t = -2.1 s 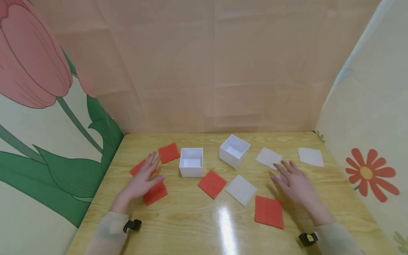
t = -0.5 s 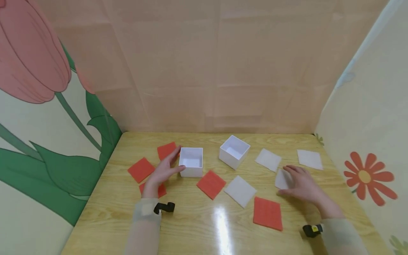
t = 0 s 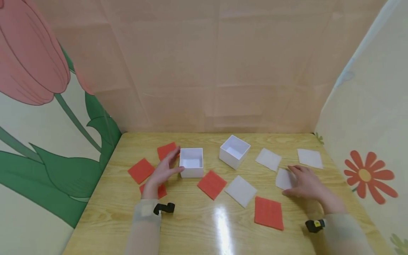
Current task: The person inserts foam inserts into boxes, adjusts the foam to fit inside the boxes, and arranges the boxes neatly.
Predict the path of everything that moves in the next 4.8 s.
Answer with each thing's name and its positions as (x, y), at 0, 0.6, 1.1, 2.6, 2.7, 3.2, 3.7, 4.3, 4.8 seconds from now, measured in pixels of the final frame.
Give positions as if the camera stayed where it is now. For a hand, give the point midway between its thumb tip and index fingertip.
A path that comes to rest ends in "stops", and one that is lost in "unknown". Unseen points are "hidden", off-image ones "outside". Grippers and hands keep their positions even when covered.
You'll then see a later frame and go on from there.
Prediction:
white square foam insert: (286, 180) (285, 181) (284, 181) (255, 171) (244, 170) (209, 164) (195, 160) stops
right hand: (293, 181) (291, 182) (291, 183) (261, 171) (251, 171) (215, 165) (202, 159) (198, 158) (198, 158)

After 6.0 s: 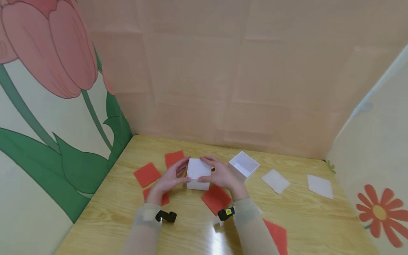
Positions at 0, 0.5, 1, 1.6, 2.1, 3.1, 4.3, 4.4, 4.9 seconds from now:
right hand: (206, 168) (206, 168) (213, 166) (215, 168) (214, 169) (207, 165) (198, 168) stops

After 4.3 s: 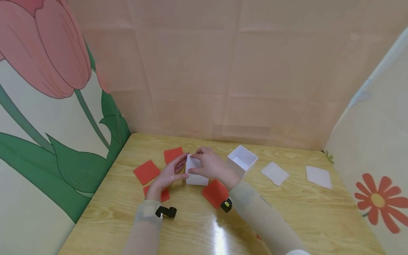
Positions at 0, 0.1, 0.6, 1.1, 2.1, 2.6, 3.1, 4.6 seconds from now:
right hand: (197, 164) (197, 165) (197, 166) (198, 166) (211, 166) (210, 167) (210, 166) (202, 165)

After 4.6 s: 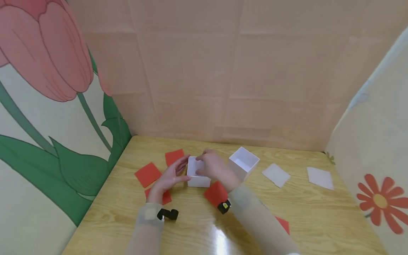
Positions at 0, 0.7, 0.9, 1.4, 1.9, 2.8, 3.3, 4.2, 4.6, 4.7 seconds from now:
right hand: (203, 167) (208, 167) (208, 168) (207, 168) (199, 168) (204, 165) (224, 160) (272, 163) (281, 170) (281, 172)

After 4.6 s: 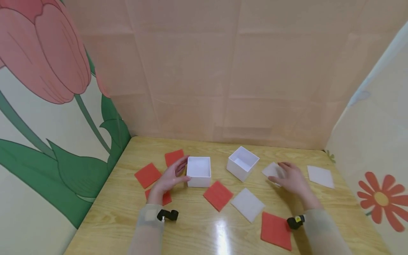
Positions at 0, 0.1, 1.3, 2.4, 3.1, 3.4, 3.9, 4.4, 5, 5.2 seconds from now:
white square foam insert: (275, 174) (275, 173) (277, 174) (278, 175) (277, 179) (277, 181) (272, 182) (264, 183) (248, 180) (245, 175)
right hand: (281, 170) (281, 171) (284, 173) (284, 174) (284, 179) (283, 181) (279, 182) (271, 183) (257, 181) (253, 177)

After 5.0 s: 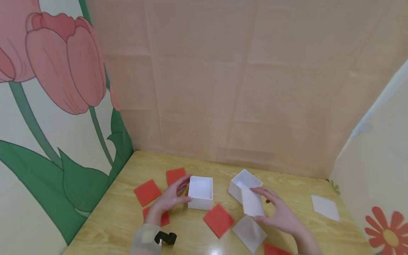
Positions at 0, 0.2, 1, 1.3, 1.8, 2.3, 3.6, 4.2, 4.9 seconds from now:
white square foam insert: (252, 203) (249, 198) (216, 197) (207, 194) (203, 187) (201, 186) stops
right hand: (260, 205) (257, 200) (223, 197) (214, 195) (211, 187) (208, 185) (210, 180) (215, 185) (206, 179)

